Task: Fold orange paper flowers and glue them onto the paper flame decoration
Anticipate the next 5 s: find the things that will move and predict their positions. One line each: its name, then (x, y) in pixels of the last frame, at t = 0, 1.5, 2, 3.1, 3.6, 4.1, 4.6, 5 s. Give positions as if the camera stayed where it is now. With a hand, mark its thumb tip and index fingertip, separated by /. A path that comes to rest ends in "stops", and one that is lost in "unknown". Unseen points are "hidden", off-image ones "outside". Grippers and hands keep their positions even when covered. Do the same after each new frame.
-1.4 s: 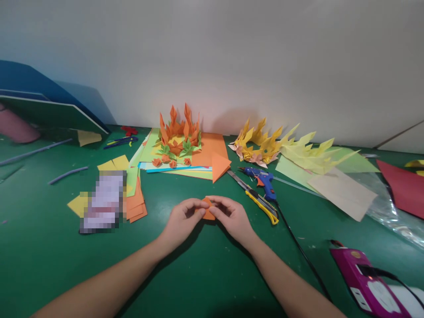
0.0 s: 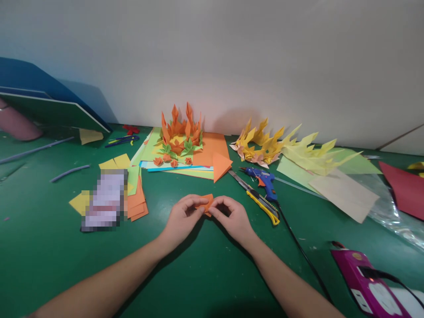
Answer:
right hand: (210, 209)/(212, 212) (210, 210)/(213, 215) (210, 212)/(219, 205) (211, 210)/(211, 196) (214, 208)/(215, 203) (212, 208)/(214, 211) stops

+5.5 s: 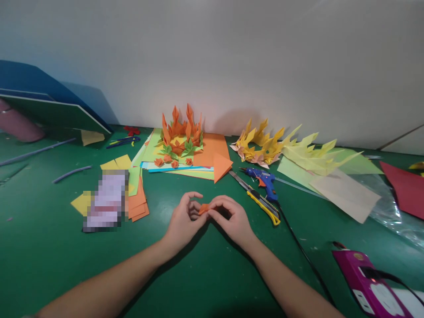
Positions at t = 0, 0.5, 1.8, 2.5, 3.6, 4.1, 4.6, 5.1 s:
left hand: (212, 212)/(201, 199) (214, 213)/(203, 200) (212, 210)/(198, 197) (212, 212)/(203, 200) (212, 215)/(204, 203) (209, 211)/(202, 200) (204, 208)/(203, 208) (209, 216)/(203, 207)
right hand: (210, 211)/(211, 213) (213, 206)/(214, 214) (213, 211)/(205, 213) (211, 212)/(215, 214) (211, 215)/(215, 217) (217, 214)/(208, 212) (208, 223)/(201, 223) (208, 216)/(210, 221)

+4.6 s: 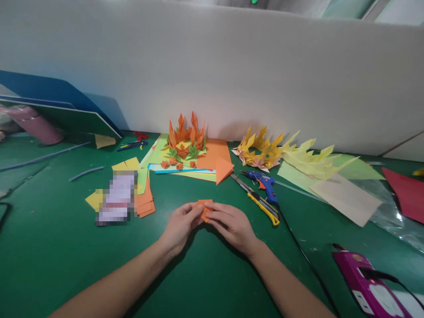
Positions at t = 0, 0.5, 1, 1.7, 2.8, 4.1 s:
small orange folded paper flower: (206, 209) (206, 209) (208, 208) (209, 211) (210, 211) (209, 217)
left hand: (207, 205)/(206, 206) (211, 213)/(206, 205) (212, 212)/(208, 207) (214, 219)/(208, 207) (214, 215)/(208, 210) (214, 215)/(207, 211)
right hand: (211, 219)/(203, 219) (210, 214)/(213, 219) (212, 214)/(217, 217) (212, 212)/(222, 212) (211, 215)/(212, 208) (215, 213)/(211, 216)

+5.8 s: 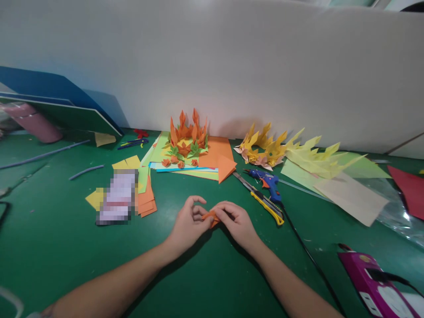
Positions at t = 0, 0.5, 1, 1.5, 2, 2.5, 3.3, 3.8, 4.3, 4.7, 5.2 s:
left hand: (217, 217)/(204, 205) (217, 216)/(204, 204) (216, 214)/(206, 203) (220, 217)/(213, 215) (216, 218)/(215, 217) (213, 216)/(212, 222) (218, 222)/(211, 221) (217, 216)/(211, 216) (221, 216)/(212, 218) (219, 218)/(214, 216) (219, 217)/(215, 214)
right hand: (215, 210)/(212, 217) (215, 213)/(212, 218) (217, 216)/(210, 218) (219, 210)/(217, 214) (216, 218)/(215, 215) (215, 219)/(217, 219) (217, 218)/(221, 221) (216, 215)/(219, 214) (215, 217)/(221, 217) stops

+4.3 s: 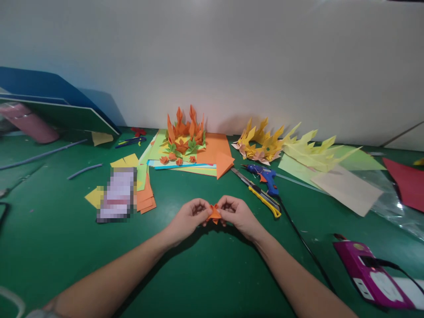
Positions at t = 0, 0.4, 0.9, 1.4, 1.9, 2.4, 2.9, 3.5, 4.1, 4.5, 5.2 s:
small orange folded paper flower: (215, 214) (215, 211) (214, 212) (210, 204) (215, 209) (216, 212) (210, 204) (207, 211) (209, 209) (208, 211) (211, 205)
left hand: (218, 210)/(210, 213) (216, 213)/(212, 211) (217, 211)/(213, 209) (206, 205)/(208, 205) (207, 212)/(217, 210) (207, 214)/(217, 214) (206, 207)/(205, 206) (209, 213)/(203, 206) (210, 201)/(206, 201) (212, 204)/(208, 206) (213, 205)/(212, 203)
right hand: (213, 211)/(218, 211) (214, 211)/(219, 210) (214, 210)/(221, 211) (219, 199)/(216, 210) (218, 204)/(218, 213) (216, 211)/(218, 215) (213, 205)/(216, 209) (214, 210)/(211, 215) (214, 205)/(214, 210) (214, 210)/(211, 216) (215, 206)/(213, 212)

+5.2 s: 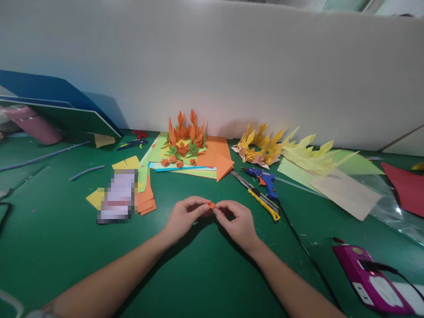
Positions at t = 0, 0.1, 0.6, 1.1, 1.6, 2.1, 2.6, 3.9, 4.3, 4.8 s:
small orange folded paper flower: (211, 207) (210, 209) (210, 210) (208, 213) (211, 207) (212, 212) (211, 215) (207, 206) (186, 176) (185, 167)
left hand: (213, 206)/(212, 205) (213, 206)/(213, 207) (212, 205)/(213, 209) (212, 206)/(208, 208) (216, 215)/(217, 204) (216, 212)/(213, 217) (216, 209)/(208, 210) (206, 203)/(208, 202) (192, 182)/(189, 172) (185, 169)/(192, 161)
right hand: (215, 208)/(213, 214) (214, 211)/(211, 218) (213, 210)/(213, 214) (213, 213)/(213, 219) (217, 209)/(214, 215) (216, 213)/(213, 219) (215, 216)/(212, 220) (216, 205)/(210, 200) (222, 185)/(223, 170) (218, 181)/(215, 171)

